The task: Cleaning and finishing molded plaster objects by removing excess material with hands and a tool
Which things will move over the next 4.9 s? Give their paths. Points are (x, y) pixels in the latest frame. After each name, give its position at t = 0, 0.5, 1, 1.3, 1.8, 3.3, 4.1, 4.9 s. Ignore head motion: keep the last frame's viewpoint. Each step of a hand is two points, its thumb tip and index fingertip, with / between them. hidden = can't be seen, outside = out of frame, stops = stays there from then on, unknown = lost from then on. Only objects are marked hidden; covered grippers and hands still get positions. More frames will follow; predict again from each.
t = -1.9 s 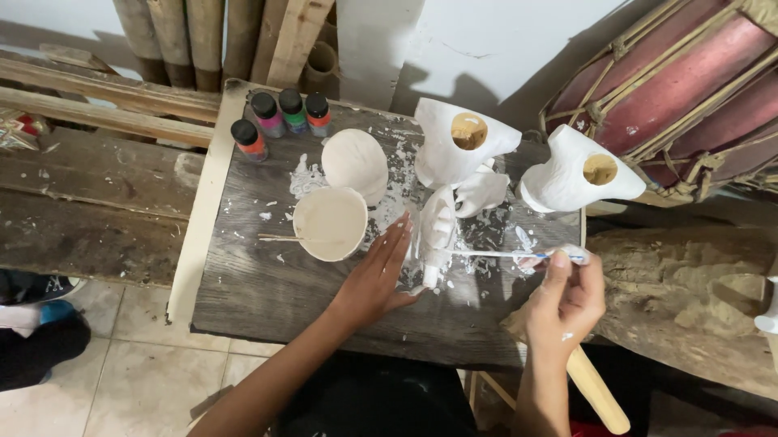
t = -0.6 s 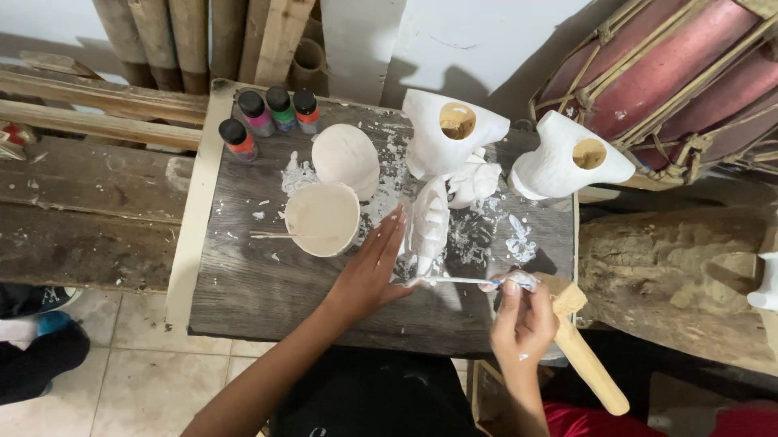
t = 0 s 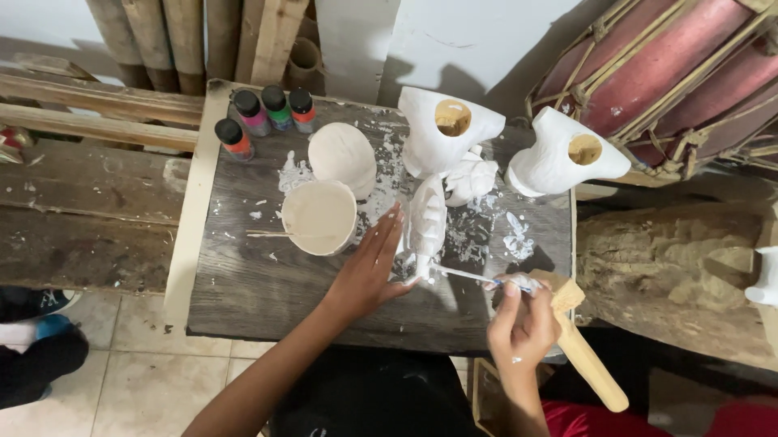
white carved puppet head: (425, 225) (427, 223) (430, 223) (428, 222) (429, 222) (394, 212) (409, 222) (407, 223)
thin paint-covered brush: (484, 278) (480, 276) (500, 208) (497, 202) (493, 197) (488, 206) (554, 228) (569, 243)
left hand: (422, 279)/(401, 220) (423, 278)/(403, 220) (419, 280)/(404, 220) (418, 279)/(404, 219) (414, 283)/(405, 216) (431, 293)/(394, 259) (399, 248)/(412, 187) (374, 235)/(406, 170)
right hand: (515, 288)/(510, 288) (510, 280)/(504, 283) (539, 208)/(529, 208) (530, 201)/(519, 204) (527, 191)/(517, 194) (529, 201)/(522, 196) (604, 229)/(590, 237) (622, 247)/(606, 251)

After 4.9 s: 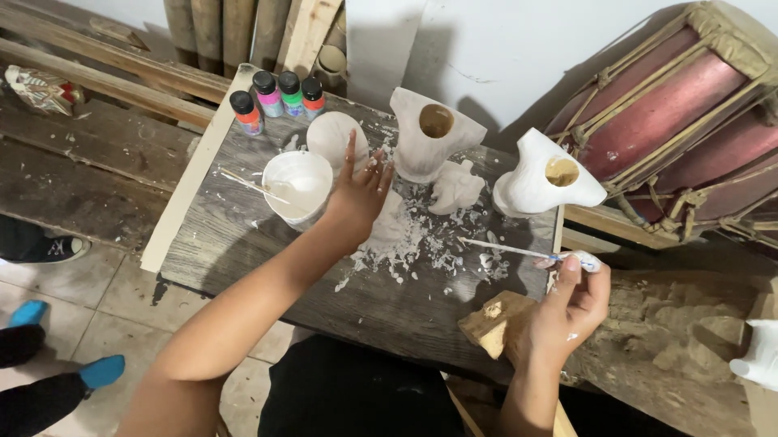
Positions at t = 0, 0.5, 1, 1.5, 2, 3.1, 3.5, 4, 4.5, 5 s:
white carved puppet head: (388, 218) (390, 219) (413, 246) (407, 244) (403, 243) stops
thin paint-covered brush: (530, 252) (530, 250) (531, 248) (470, 248) (469, 266) (477, 258) (472, 264) (466, 260) (465, 265) (470, 259)
left hand: (354, 224)/(396, 168) (369, 268)/(396, 166) (398, 305)/(416, 192) (386, 303)/(397, 199) (393, 301)/(393, 202) (384, 303)/(381, 199) (383, 301)/(378, 195) (386, 303)/(373, 192) stops
right hand: (579, 260)/(566, 266) (576, 259)/(563, 264) (577, 255)/(564, 260) (496, 251)/(486, 252) (494, 269)/(486, 266) (510, 273)/(505, 272) (503, 273)/(495, 274) (497, 268)/(491, 269) (493, 273)/(487, 275) (499, 270)/(495, 270)

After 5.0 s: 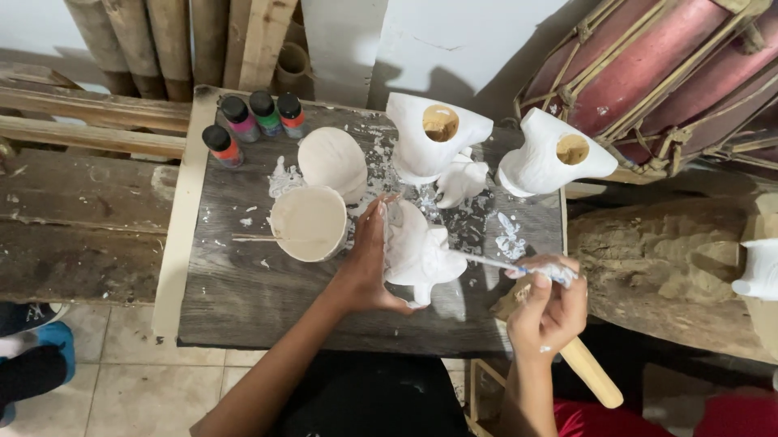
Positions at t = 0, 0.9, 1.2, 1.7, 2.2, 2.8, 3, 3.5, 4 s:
thin paint-covered brush: (508, 266) (493, 298) (500, 296) (509, 298) (522, 299) (512, 284) (482, 272) stops
left hand: (417, 312)/(381, 206) (420, 311)/(377, 202) (423, 306)/(378, 204) (430, 311)/(373, 202) (434, 313)/(375, 211) (439, 305)/(379, 210) (434, 301)/(389, 212) (440, 298)/(397, 213) (437, 299)/(398, 213)
right hand: (542, 275)/(535, 272) (524, 309)/(520, 305) (535, 308)/(528, 307) (542, 308)/(537, 306) (560, 309)/(554, 306) (551, 291)/(546, 285) (516, 273)/(508, 274) (511, 271)/(503, 275) (524, 268)/(515, 271)

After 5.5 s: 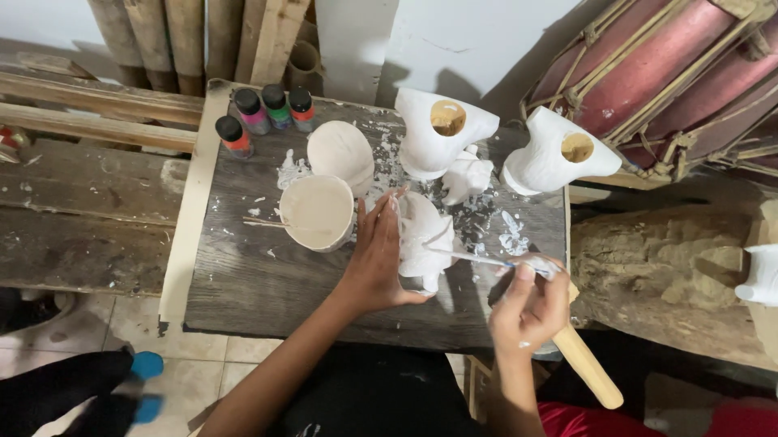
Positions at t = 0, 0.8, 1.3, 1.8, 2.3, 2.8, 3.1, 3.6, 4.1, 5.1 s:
white carved puppet head: (424, 240) (428, 246) (437, 249) (444, 250) (443, 249) (448, 251) (448, 253) (437, 248) (432, 247) (423, 238)
thin paint-covered brush: (491, 261) (505, 243) (513, 225) (530, 225) (540, 230) (521, 218) (517, 220) (504, 243) (479, 253) (512, 278)
left hand: (427, 296)/(397, 201) (427, 294)/(419, 222) (428, 296)/(431, 227) (434, 297)/(440, 231) (436, 293)/(435, 230) (440, 295)/(437, 234) (439, 296)/(438, 237) (448, 288)/(432, 235) (427, 293)/(427, 262) (413, 265)/(427, 260)
right hand: (527, 268)/(518, 270) (546, 252)/(539, 252) (559, 230)/(549, 230) (581, 234)/(571, 234) (591, 240)/(578, 240) (566, 229)/(558, 227) (562, 228)/(550, 227) (541, 247)/(531, 250) (504, 257)/(494, 257) (540, 291)/(542, 283)

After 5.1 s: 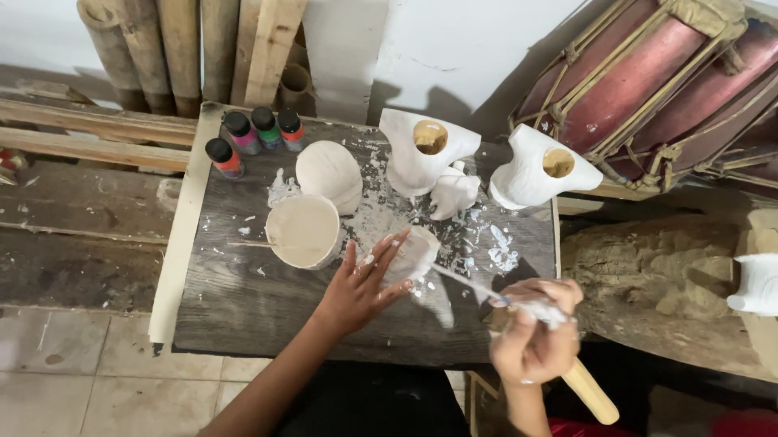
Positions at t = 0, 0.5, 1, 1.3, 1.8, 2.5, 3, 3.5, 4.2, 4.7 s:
thin paint-covered brush: (492, 295) (339, 207) (288, 211) (307, 194) (384, 183) (464, 244) (449, 263) (452, 267) stops
left hand: (399, 282)/(412, 277) (395, 269)/(430, 266) (410, 273)/(428, 262) (414, 275)/(427, 261) (400, 275)/(416, 263) (408, 284)/(392, 264) (406, 280)/(396, 267) stops
right hand: (520, 308)/(522, 299) (347, 213)/(348, 205) (296, 218)/(303, 222) (309, 186)/(306, 179) (424, 153)/(411, 155) (506, 243)/(495, 242) (479, 274)/(471, 273) (480, 277)/(471, 275) (488, 277)/(482, 278) (483, 282)/(478, 279)

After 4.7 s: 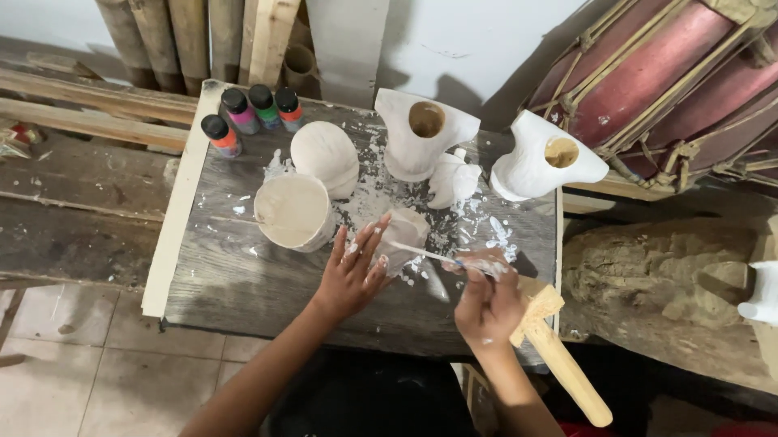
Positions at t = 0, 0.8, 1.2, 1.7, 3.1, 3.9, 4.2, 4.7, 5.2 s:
white carved puppet head: (400, 240) (397, 238) (404, 244) (417, 249) (422, 241) (418, 242) (418, 243) (411, 240) (399, 238)
thin paint-covered brush: (446, 259) (455, 264) (477, 267) (471, 289) (450, 298) (480, 288) (480, 280) (485, 279) (533, 278)
left hand: (398, 270)/(392, 255) (408, 276)/(380, 241) (422, 295)/(383, 231) (425, 302)/(396, 265) (426, 275)/(401, 256) (404, 301)/(423, 246) (404, 304)/(426, 247) (400, 304)/(407, 242) (377, 305)/(437, 217)
right hand: (476, 274)/(472, 271) (483, 278)/(484, 263) (513, 281)/(507, 271) (494, 306)/(497, 303) (461, 322)/(454, 299) (511, 308)/(509, 310) (510, 294)/(507, 295) (515, 296)/(510, 293) (578, 290)/(567, 292)

